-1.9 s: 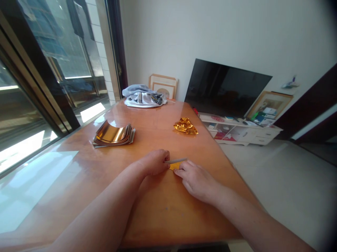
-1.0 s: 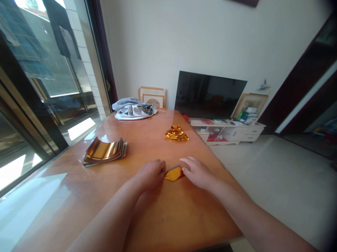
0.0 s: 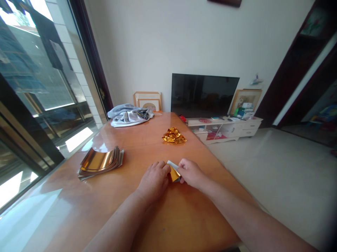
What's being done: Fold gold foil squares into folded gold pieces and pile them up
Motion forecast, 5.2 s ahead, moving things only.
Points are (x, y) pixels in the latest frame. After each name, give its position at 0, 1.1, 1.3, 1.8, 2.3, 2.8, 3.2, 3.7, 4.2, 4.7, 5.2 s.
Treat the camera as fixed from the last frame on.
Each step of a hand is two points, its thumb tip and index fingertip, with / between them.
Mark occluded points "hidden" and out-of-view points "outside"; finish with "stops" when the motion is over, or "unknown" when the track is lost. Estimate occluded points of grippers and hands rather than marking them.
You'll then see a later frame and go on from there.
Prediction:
left hand: (167, 176)/(169, 178) (170, 179)/(174, 182) (170, 179)/(174, 182) (165, 177)/(172, 175) (165, 177)/(173, 173) (167, 176)/(174, 170) (171, 174)/(176, 177) (175, 179)/(175, 181) (176, 178)/(176, 181) (175, 173)/(172, 177) (175, 172)/(172, 175)
right hand: (176, 169)/(179, 171) (181, 173)/(179, 175) (182, 176)/(179, 179) (182, 177)/(180, 178) (182, 177)/(180, 177) (183, 179)/(180, 176) (185, 181)/(181, 177) (184, 181)/(182, 181) (185, 181)/(184, 181) (189, 180)/(185, 182) (189, 179)/(185, 180)

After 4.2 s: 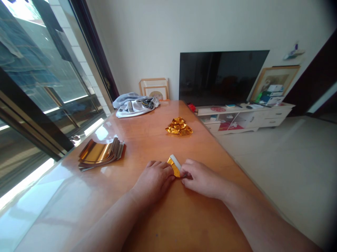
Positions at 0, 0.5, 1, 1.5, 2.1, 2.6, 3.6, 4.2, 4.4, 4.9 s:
left hand: (174, 177)/(174, 179) (174, 171)/(171, 175) (175, 169)/(171, 172) (175, 169)/(171, 171) (175, 169)/(171, 171) (174, 169)/(170, 171) (168, 169)/(172, 170) (169, 171)/(173, 169) (169, 171)/(174, 171) (170, 172)/(174, 172)
right hand: (186, 180)/(184, 181) (190, 179)/(185, 181) (191, 178)/(186, 179) (191, 178)/(188, 179) (190, 178)/(188, 179) (182, 181)/(178, 180) (181, 187)/(179, 183) (181, 186)/(178, 184) (178, 189)/(176, 181) (178, 193)/(177, 182)

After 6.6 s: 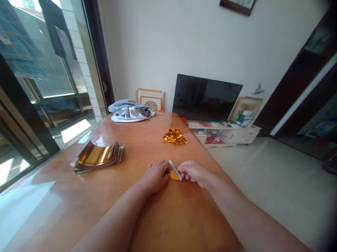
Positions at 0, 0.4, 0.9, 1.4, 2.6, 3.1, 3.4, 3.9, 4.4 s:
folded gold foil piece: (175, 172) (173, 173) (171, 174) (172, 172) (170, 172) (169, 171) (169, 171) (169, 171) (166, 165)
left hand: (168, 175)/(171, 174) (168, 175)/(171, 174) (169, 175)/(174, 171) (171, 175)/(172, 178) (167, 165)/(164, 166) (167, 164)/(163, 168) unknown
right hand: (180, 171)/(181, 175) (179, 176)/(179, 178) (178, 176)/(178, 178) (177, 174)/(179, 178) (173, 170)/(174, 171) (174, 170)/(174, 170) (174, 170)/(174, 169) (173, 168)/(174, 168) (168, 167)/(169, 170)

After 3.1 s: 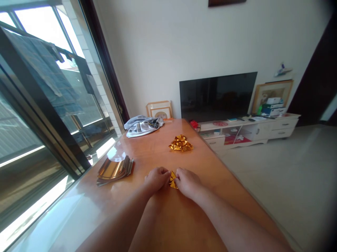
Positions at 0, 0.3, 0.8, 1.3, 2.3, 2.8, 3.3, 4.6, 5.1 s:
folded gold foil piece: (173, 181) (173, 181) (173, 180) (167, 175) (162, 175) (160, 174) (162, 177) (164, 176) (165, 175)
right hand: (178, 179)/(178, 179) (177, 179)/(178, 178) (177, 177)/(178, 177) (169, 176)/(171, 180) (169, 175)/(173, 181) (168, 176)/(173, 182) (170, 176)/(173, 182) (173, 174)/(177, 181) (174, 173)/(176, 181)

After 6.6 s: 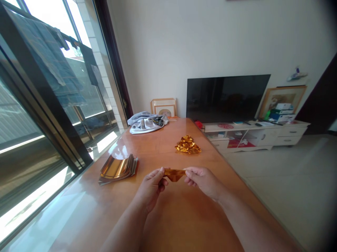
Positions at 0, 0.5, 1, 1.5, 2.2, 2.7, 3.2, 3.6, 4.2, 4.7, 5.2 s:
folded gold foil piece: (174, 174) (176, 168) (175, 166) (172, 168) (178, 180) (182, 177) (182, 178) (181, 179) (177, 181) stops
left hand: (165, 169)/(169, 172) (162, 168)/(167, 166) (157, 168)/(161, 168) (161, 168)/(162, 167) (173, 173)/(176, 176) (172, 171)/(177, 177) (177, 177)/(178, 182) (172, 175)/(172, 174) (176, 177)/(176, 178) (176, 177)/(173, 174) (176, 175)/(176, 179)
right hand: (187, 171)/(183, 177) (189, 171)/(181, 164) (193, 171)/(186, 161) (184, 173)/(179, 171) (184, 175)/(181, 175) (186, 171)/(185, 171) (186, 172)/(186, 172) (185, 174)/(185, 173) (180, 176)/(179, 178) (179, 178)/(178, 182) (179, 178)/(179, 181)

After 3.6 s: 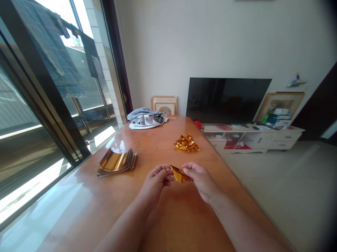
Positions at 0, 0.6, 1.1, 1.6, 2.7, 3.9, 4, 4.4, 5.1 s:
left hand: (171, 170)/(171, 169) (175, 172)/(175, 174) (176, 173)/(172, 169) (176, 170)/(176, 174) (174, 171)/(174, 178) (176, 173)/(174, 174) (175, 174)/(176, 174) (174, 175)/(177, 171) (176, 176)/(178, 174)
right hand: (184, 170)/(183, 169) (179, 172)/(178, 174) (178, 173)/(177, 178) (179, 174)/(178, 177) (179, 176)/(176, 178) stops

